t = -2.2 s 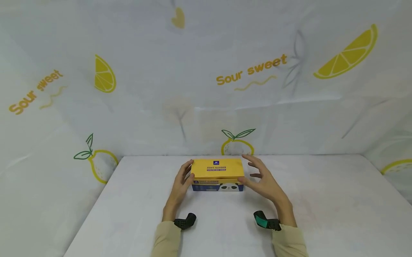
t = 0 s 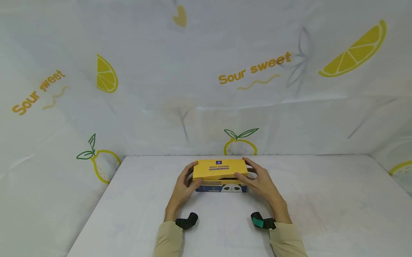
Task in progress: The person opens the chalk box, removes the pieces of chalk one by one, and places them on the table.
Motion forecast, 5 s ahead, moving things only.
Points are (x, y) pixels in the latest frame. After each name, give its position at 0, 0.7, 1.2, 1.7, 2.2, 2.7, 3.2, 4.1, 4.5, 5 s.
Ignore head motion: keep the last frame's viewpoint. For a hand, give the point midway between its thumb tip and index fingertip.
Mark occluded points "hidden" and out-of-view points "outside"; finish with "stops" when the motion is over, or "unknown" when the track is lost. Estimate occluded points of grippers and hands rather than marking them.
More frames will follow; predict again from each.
left hand: (205, 171) (200, 165) (197, 168) (197, 166) (202, 167) (205, 169) (206, 171) (206, 172) (206, 167) (217, 167)
right hand: (244, 167) (250, 161) (253, 164) (253, 163) (249, 163) (246, 168) (246, 171) (245, 173) unknown

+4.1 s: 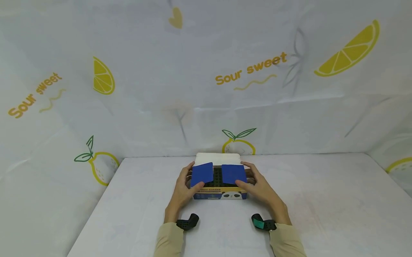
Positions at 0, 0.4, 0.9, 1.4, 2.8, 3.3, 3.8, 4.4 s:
left hand: (204, 172) (205, 167) (215, 168) (209, 167) (196, 181) (200, 176) stops

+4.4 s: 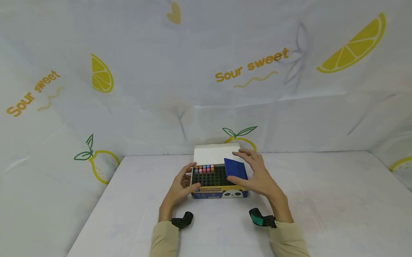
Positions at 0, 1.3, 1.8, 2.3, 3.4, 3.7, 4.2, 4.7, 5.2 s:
right hand: (236, 166) (266, 168) (262, 178) (254, 178) (250, 172) (252, 167) (239, 158) (220, 166) (218, 172)

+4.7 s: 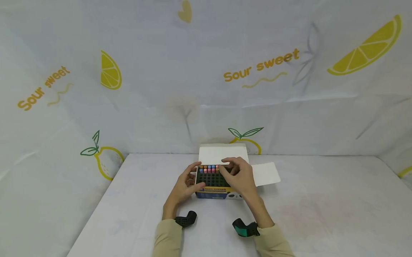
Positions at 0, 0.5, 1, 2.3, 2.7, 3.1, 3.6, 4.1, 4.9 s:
brown chalk stick: (217, 171) (217, 171) (218, 171) (228, 166) (242, 181) (261, 209) (267, 219) stops
right hand: (225, 166) (223, 172) (223, 171) (237, 160) (250, 173) (265, 196) (270, 207) stops

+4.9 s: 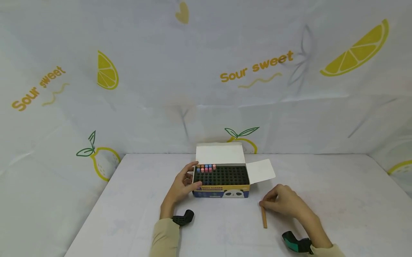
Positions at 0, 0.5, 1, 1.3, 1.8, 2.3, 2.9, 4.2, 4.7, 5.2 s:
light pink chalk stick: (214, 166) (214, 166) (214, 166) (214, 166) (213, 165) (213, 165) (213, 159) (236, 177) (254, 195) (270, 207)
right hand: (267, 208) (261, 205) (237, 181) (224, 164) (218, 165) (219, 168) (217, 158) (240, 172) (257, 188) (273, 199)

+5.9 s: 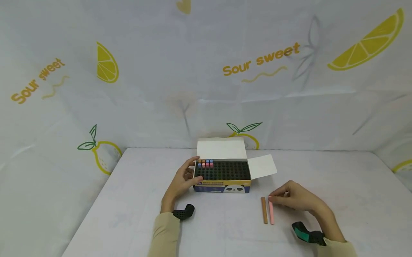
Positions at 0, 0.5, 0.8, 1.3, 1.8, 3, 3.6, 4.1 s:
right hand: (274, 202) (274, 202) (273, 202) (271, 201) (258, 195) (216, 165) (216, 167) (215, 159)

